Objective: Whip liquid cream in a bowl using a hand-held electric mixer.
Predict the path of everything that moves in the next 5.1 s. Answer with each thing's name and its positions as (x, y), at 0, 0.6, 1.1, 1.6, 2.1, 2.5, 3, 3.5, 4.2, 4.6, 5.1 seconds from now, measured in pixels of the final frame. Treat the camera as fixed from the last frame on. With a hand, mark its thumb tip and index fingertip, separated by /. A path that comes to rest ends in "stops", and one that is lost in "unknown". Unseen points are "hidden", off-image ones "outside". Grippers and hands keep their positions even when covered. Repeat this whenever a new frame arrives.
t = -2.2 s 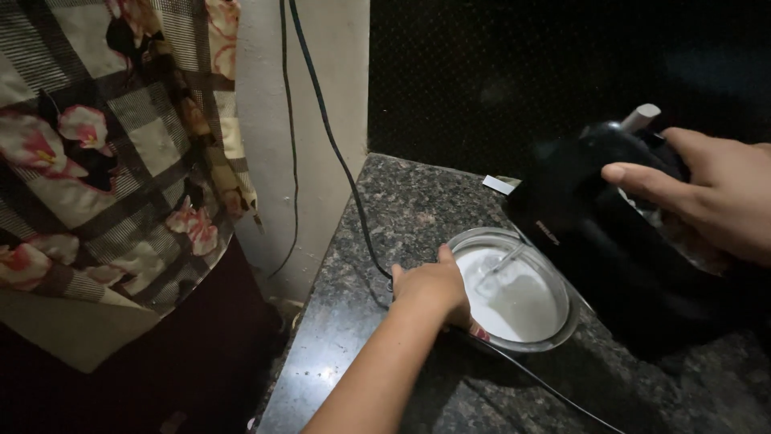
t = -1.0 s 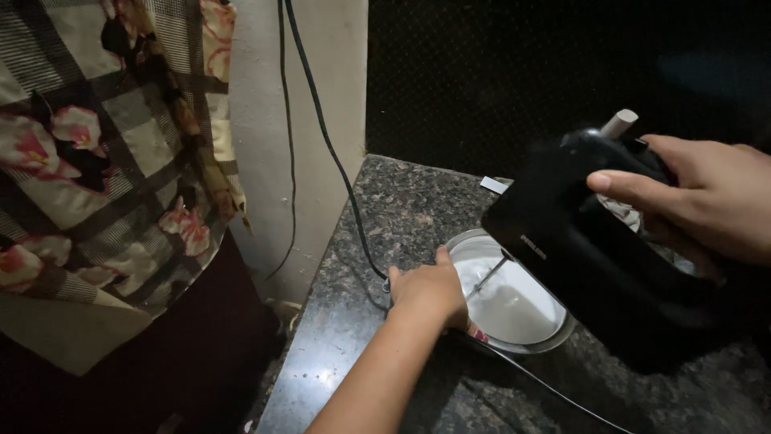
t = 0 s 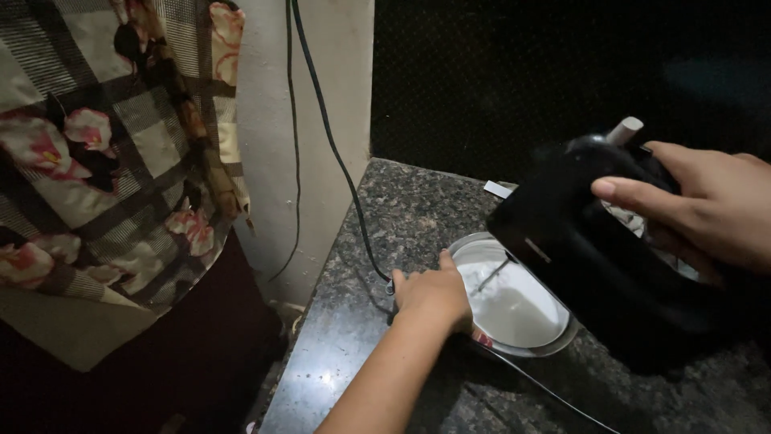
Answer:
black electric hand mixer: (614, 253) (651, 253) (621, 257) (635, 253) (653, 268) (640, 257) (660, 272) (633, 263) (676, 280) (644, 263) (633, 263)
right hand: (605, 188)/(639, 208) (633, 190)/(654, 189) (604, 187)/(638, 206) (622, 187)/(652, 194) (638, 210)/(660, 199) (624, 195)/(649, 193) (642, 213)/(658, 190) (618, 196)/(650, 202) (674, 246)/(676, 207) (638, 204)/(660, 181) (623, 203)/(639, 187)

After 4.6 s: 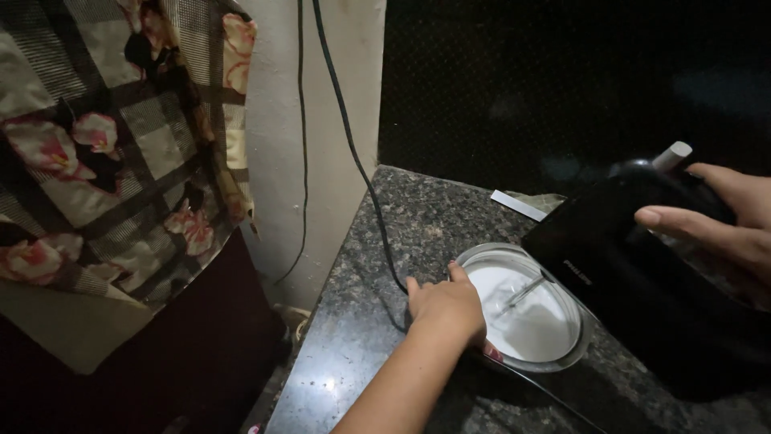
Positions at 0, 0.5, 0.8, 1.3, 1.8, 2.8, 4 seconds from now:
black electric hand mixer: (654, 277) (644, 278) (681, 301) (632, 273) (674, 286) (636, 268) (640, 259)
right hand: (649, 218)/(671, 196) (634, 217)/(650, 202) (673, 242)/(713, 193) (627, 214)/(654, 220) (660, 227)/(682, 213) (627, 209)/(655, 214) (624, 211)/(651, 214)

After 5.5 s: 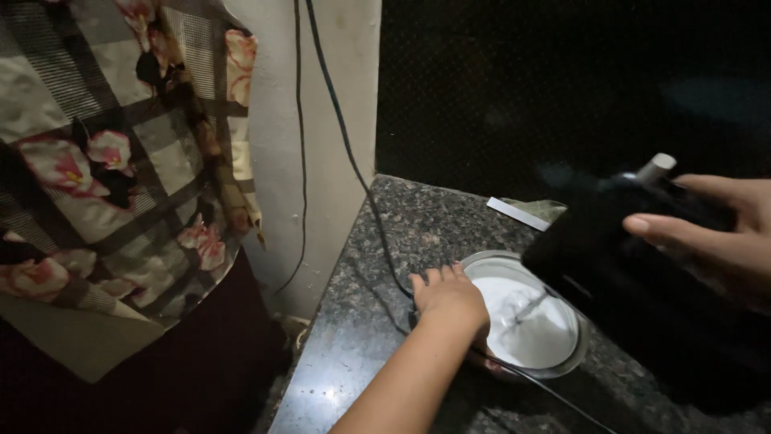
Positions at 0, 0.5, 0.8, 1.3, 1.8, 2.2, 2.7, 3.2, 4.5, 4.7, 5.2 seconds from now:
black electric hand mixer: (654, 287) (629, 275) (673, 302) (636, 285) (644, 279) (660, 292) (642, 270) (674, 298) (631, 269) (643, 282) (647, 278)
left hand: (475, 333)/(450, 262) (479, 331)/(458, 272) (484, 341)/(457, 265) (484, 344)/(456, 264) (487, 349)/(455, 262) (492, 353)/(453, 260) (489, 345)/(455, 259) (484, 344)/(452, 261) (505, 362)/(454, 263) (498, 355)/(453, 261) (497, 353)/(456, 264)
right hand: (632, 230)/(679, 191) (612, 213)/(632, 208) (651, 241)/(665, 220) (620, 226)/(672, 198) (620, 219)/(654, 202) (633, 238)/(652, 210) (621, 213)/(645, 201) (655, 236)/(676, 209) (616, 213)/(659, 194) (627, 227)/(653, 221) (625, 228)/(644, 206)

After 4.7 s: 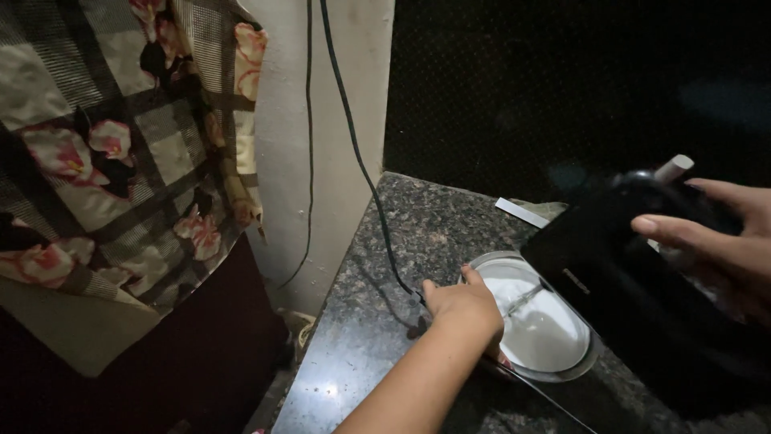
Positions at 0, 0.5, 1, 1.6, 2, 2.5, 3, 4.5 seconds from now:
black electric hand mixer: (654, 291) (658, 287) (681, 305) (643, 269) (661, 305) (671, 289) (655, 294) (687, 296)
right hand: (640, 234)/(665, 229) (638, 235)/(657, 214) (659, 246)/(688, 218) (625, 210)/(682, 181) (642, 249)/(664, 226) (649, 233)/(672, 217) (643, 236)/(670, 208) (675, 240)/(689, 216)

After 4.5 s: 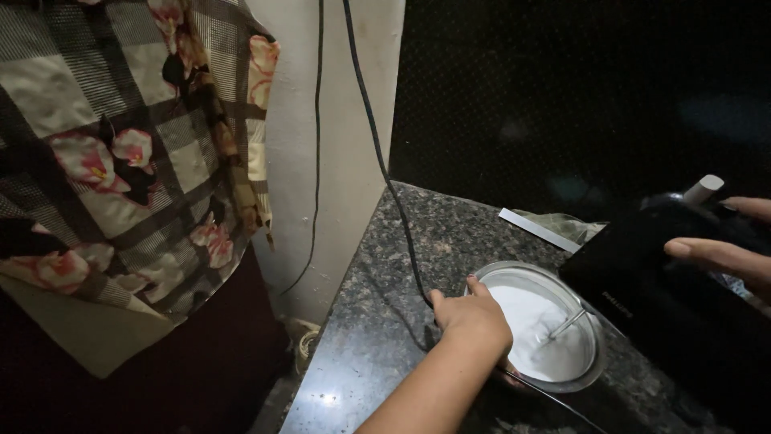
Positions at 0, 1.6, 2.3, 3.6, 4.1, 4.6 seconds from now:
black electric hand mixer: (687, 311) (657, 299) (696, 323) (690, 315) (648, 298) (682, 308)
left hand: (509, 369)/(465, 275) (503, 353)/(464, 276) (508, 364)/(466, 279) (501, 358)/(468, 283) (512, 375)/(465, 278) (503, 358)/(464, 278)
right hand: (674, 255)/(688, 231) (644, 243)/(656, 222) (686, 271)/(716, 237) (683, 261)/(736, 221) (640, 244)/(650, 231) (664, 251)/(688, 205)

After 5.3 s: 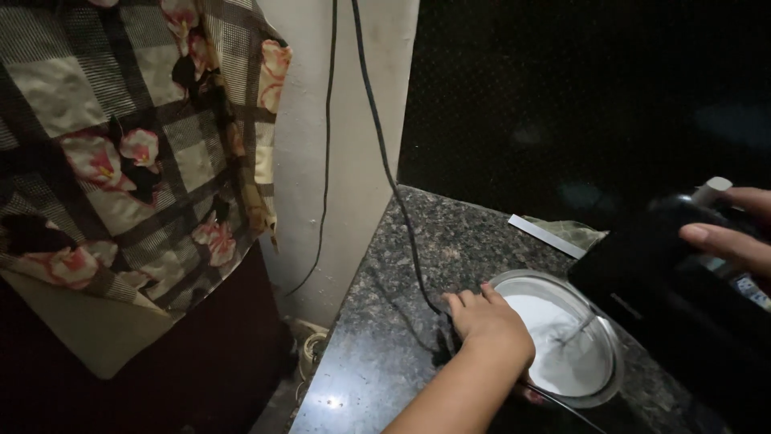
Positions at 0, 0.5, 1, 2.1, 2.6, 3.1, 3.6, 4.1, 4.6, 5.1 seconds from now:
black electric hand mixer: (694, 313) (698, 319) (684, 299) (680, 312) (708, 327) (699, 328) (682, 329) (688, 326) (705, 331) (701, 339)
left hand: (515, 363)/(480, 282) (524, 375)/(486, 275) (533, 379)/(486, 275) (533, 383)/(482, 277) (542, 387)/(479, 274) (528, 375)/(478, 276) (543, 395)/(473, 275) stops
right hand: (678, 238)/(717, 205) (677, 246)/(698, 220) (667, 229)/(700, 197) (671, 246)/(711, 213) (693, 263)/(712, 240) (691, 262)/(739, 229) (694, 269)/(695, 247) (674, 259)/(687, 248) (694, 270)/(729, 245) (698, 304)/(694, 257)

